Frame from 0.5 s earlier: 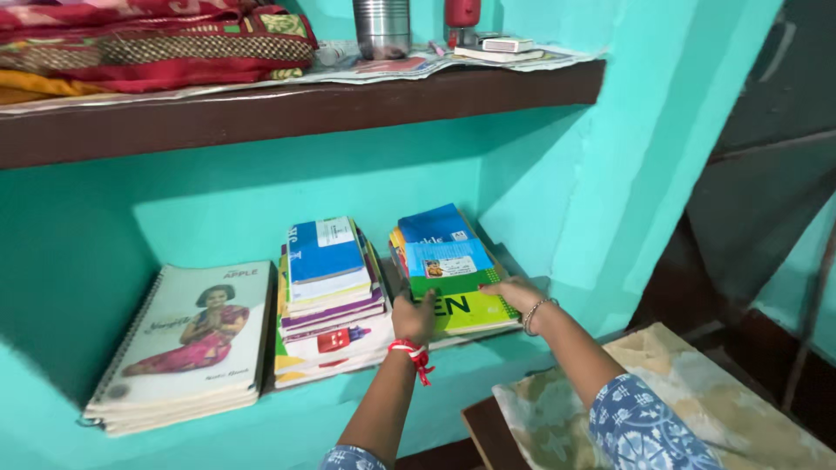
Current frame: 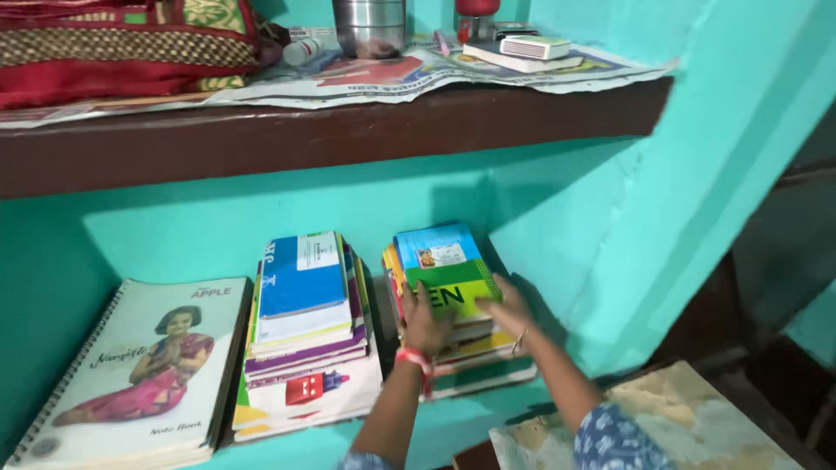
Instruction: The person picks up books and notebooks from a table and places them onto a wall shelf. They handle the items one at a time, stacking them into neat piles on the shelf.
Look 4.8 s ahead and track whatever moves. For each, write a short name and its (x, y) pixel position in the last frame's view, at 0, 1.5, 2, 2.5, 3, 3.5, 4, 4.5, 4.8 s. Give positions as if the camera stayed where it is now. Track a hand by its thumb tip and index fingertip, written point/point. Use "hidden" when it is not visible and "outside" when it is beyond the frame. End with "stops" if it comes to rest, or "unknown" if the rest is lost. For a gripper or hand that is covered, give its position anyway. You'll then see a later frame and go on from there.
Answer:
small stack of books with green and blue cover: (447, 273) (439, 269) (426, 256) stops
left hand: (456, 311)/(415, 283) (425, 336)/(406, 287) (183, 357)/(142, 318) (111, 368)/(64, 329) (312, 339)/(283, 282) (615, 452)/(580, 375) outside outside outside
right hand: (477, 291)/(493, 271) (468, 309)/(477, 287) (419, 310)/(439, 274) (275, 313)/(297, 263) (524, 356)/(554, 301) outside outside unknown

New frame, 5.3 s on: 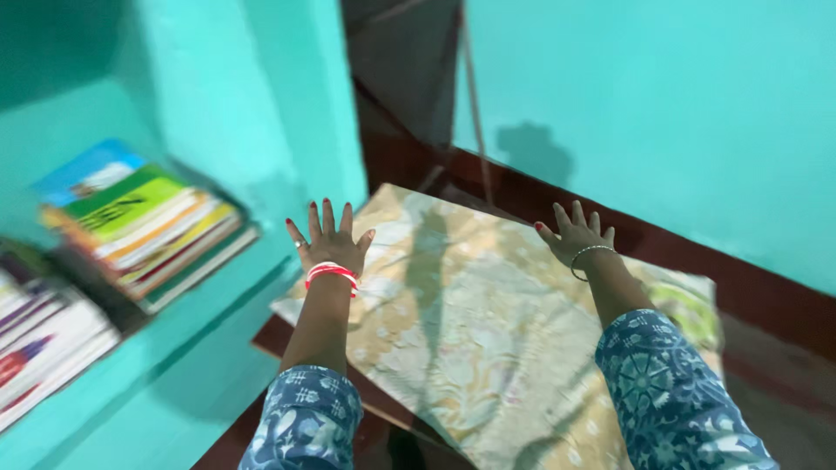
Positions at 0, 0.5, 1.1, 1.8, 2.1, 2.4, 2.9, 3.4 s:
left hand: (369, 232)/(346, 203) (156, 253)/(108, 228) outside outside outside outside outside outside
right hand: (537, 228)/(557, 205) (368, 192)/(383, 159) (89, 217)/(105, 176) outside/(3, 197) (67, 151)/(16, 184) (146, 187)/(56, 189) (79, 165)/(19, 191) outside

